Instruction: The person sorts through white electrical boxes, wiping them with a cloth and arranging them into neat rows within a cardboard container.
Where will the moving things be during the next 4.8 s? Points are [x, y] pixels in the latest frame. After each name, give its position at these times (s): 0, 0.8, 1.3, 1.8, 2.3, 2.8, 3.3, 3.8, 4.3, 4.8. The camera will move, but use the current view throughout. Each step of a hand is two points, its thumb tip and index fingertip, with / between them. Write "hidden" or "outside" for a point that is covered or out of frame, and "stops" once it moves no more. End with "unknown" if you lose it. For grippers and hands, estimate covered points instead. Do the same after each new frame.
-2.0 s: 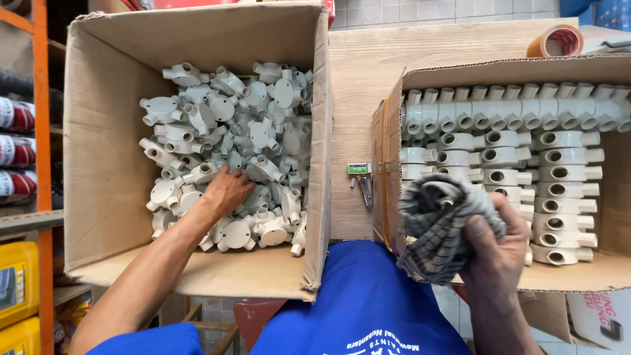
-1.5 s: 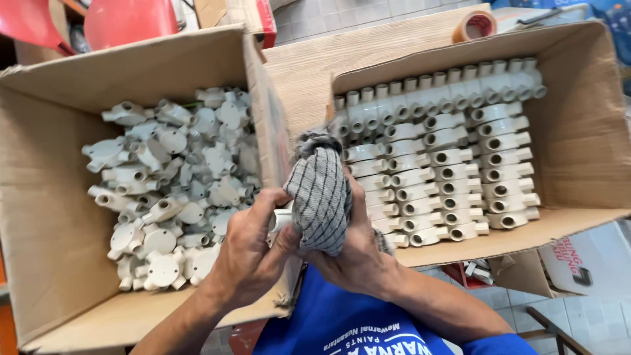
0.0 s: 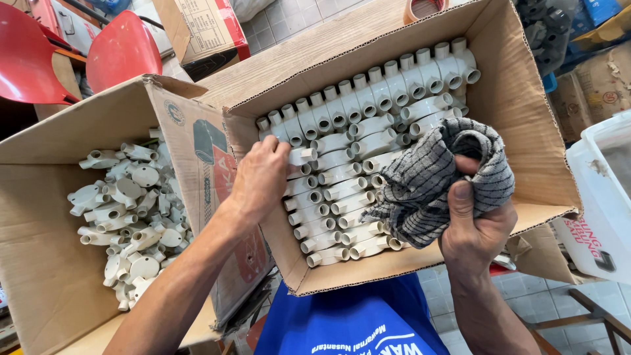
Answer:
gray checkered cloth: [442, 180] [433, 184] [519, 185] [574, 187] [573, 182] outside [621, 205] [584, 199] [580, 196] [577, 194]
white electrical junction box: [298, 157] [295, 155] [289, 159] stops
left hand: [285, 169]/[282, 164] [282, 164]/[286, 165] [289, 204]/[282, 188] [384, 194]/[390, 163] [410, 201]/[410, 171] [468, 187]/[467, 148] [482, 181]/[455, 158] [478, 185]/[464, 153] [428, 183]/[386, 135] [432, 193]/[393, 136]
right hand: [461, 185]/[464, 168] [444, 182]/[447, 167] [560, 196]/[564, 172] outside [626, 187]/[625, 166] outside outside outside/[630, 178] outside [623, 200]/[621, 179]

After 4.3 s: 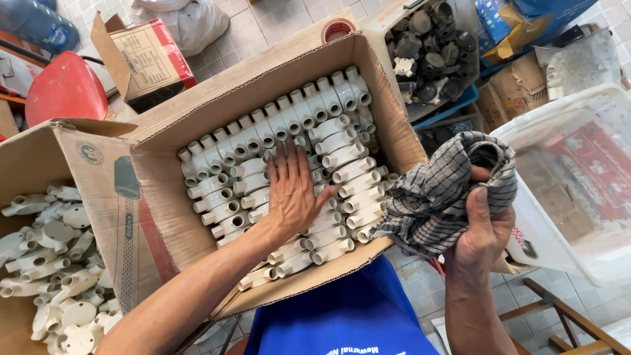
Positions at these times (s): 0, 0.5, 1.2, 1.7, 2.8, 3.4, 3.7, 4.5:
gray checkered cloth: [444, 192] [437, 191] [218, 254] [79, 318] [6, 346] [168, 291] [251, 246] [316, 201]
white electrical junction box: hidden hidden hidden hidden [54, 308] [150, 263] [217, 227] [177, 161]
left hand: [341, 192]/[302, 152] [348, 201]/[306, 153] [201, 249]/[215, 250] [54, 336]/[81, 330] [12, 354]/[34, 316] [99, 282]/[136, 233] [217, 245]/[222, 208] [180, 167]/[159, 149]
right hand: [483, 191]/[478, 171] [465, 192]/[465, 175] [214, 303]/[206, 275] [71, 337]/[83, 300] outside [179, 309]/[170, 246] [239, 263]/[265, 220] [308, 201]/[316, 200]

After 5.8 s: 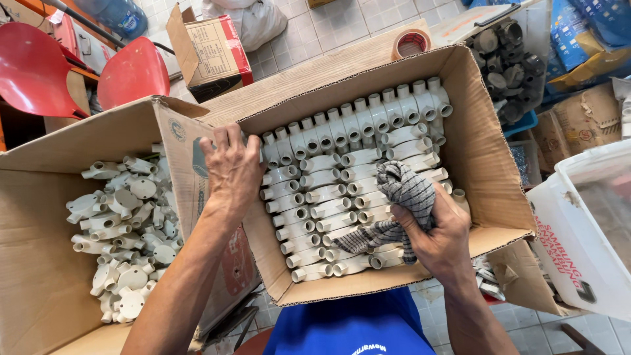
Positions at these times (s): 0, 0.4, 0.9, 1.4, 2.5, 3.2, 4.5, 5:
gray checkered cloth: [404, 205] [386, 216] [245, 273] [200, 270] [189, 221] [229, 272] [352, 229] [356, 226]
white electrical junction box: [258, 153] [242, 151] stops
white electrical junction box: hidden hidden hidden [137, 278] [140, 296] [119, 274] [259, 131] [267, 136]
left hand: [259, 171]/[250, 150] [277, 208]/[258, 177] [124, 306]/[143, 297] [150, 316]/[155, 284] [130, 316]/[133, 278] [104, 291]/[125, 257] [264, 143]/[254, 145] [275, 143]/[257, 141]
right hand: [394, 205]/[401, 202] [360, 246]/[362, 240] [229, 283]/[213, 254] [150, 330]/[166, 304] [154, 252]/[165, 245] [186, 307]/[197, 273] [336, 255]/[342, 251] [336, 251]/[337, 239]

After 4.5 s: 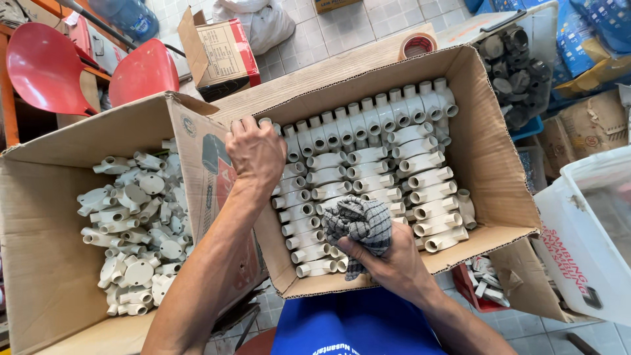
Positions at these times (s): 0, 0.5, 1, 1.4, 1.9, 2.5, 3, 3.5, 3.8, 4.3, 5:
gray checkered cloth: [357, 227] [361, 224] [367, 221] [347, 212] [207, 274] [237, 284] stops
white electrical junction box: [267, 130] [275, 135] [290, 143] [290, 143] [290, 143] [290, 143] [290, 143] [290, 143] [290, 143] [290, 143] [292, 135]
white electrical junction box: hidden hidden hidden hidden [201, 225] [185, 225] [164, 214] [313, 172] [262, 213] [329, 189] [345, 149]
white electrical junction box: hidden hidden hidden hidden hidden hidden [168, 206] [167, 204] [199, 201] [323, 164] [363, 132]
left hand: [272, 142]/[262, 144] [282, 142]/[265, 140] [271, 136]/[240, 147] [148, 189]/[142, 213] [207, 246]/[195, 210] [183, 236]/[178, 223] [161, 202]/[160, 192] [177, 216]/[167, 212] [186, 205]/[201, 188] [320, 196]/[325, 162] [304, 152]/[305, 146]
right hand: [342, 249]/[348, 246] [342, 245]/[344, 234] [339, 238]/[343, 231] [312, 235]/[320, 226] [184, 308]/[157, 276] [159, 319]/[142, 286] [163, 227]/[171, 189] [315, 183]/[328, 158] [274, 206]/[277, 181] [328, 194]/[331, 161] [338, 150]/[373, 132]

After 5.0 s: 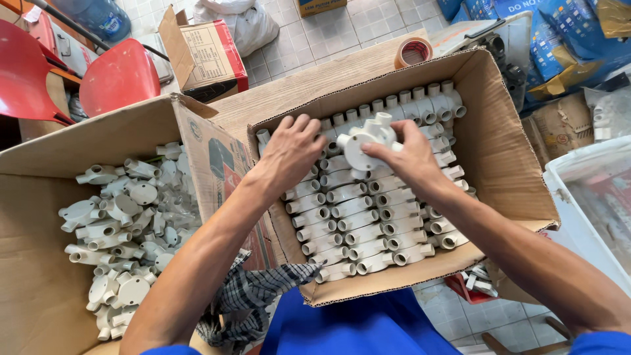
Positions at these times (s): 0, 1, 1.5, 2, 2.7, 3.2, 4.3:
white electrical junction box: [306, 138] [281, 136] [282, 133] [281, 133] [285, 145] stops
white electrical junction box: [362, 151] [301, 139] stops
white electrical junction box: [380, 134] [315, 133] stops
left hand: [315, 155]/[316, 149] [306, 175]/[293, 152] [303, 159]/[294, 148] [293, 162]/[298, 150] [306, 153]/[282, 114] [315, 168]/[293, 114] [285, 159]/[251, 102]
right hand: [358, 152]/[387, 133] [295, 149]/[324, 125] [302, 153]/[323, 126] [318, 168]/[319, 126] [309, 168]/[316, 129] [307, 167]/[314, 136] [312, 169]/[315, 121]

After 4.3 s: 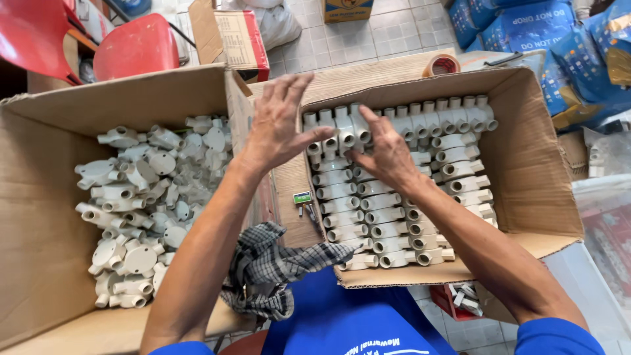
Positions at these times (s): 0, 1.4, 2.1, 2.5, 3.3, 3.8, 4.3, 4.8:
bunch of white junction boxes: hidden hidden [136, 165] [171, 188] [428, 170] [445, 174] [432, 179] [405, 122]
left hand: [336, 141]/[313, 81] [131, 200]/[120, 185] [134, 198]/[132, 185] [168, 238]/[159, 175] [420, 198]/[418, 136] [432, 175]/[434, 152] [435, 167]/[436, 168] [366, 138]/[358, 125]
right hand: [349, 159]/[362, 112] [133, 191]/[118, 174] [156, 171]/[148, 154] [202, 180]/[177, 144] [423, 217]/[435, 146] [451, 192]/[451, 159] [434, 205]/[446, 168] [381, 136]/[421, 115]

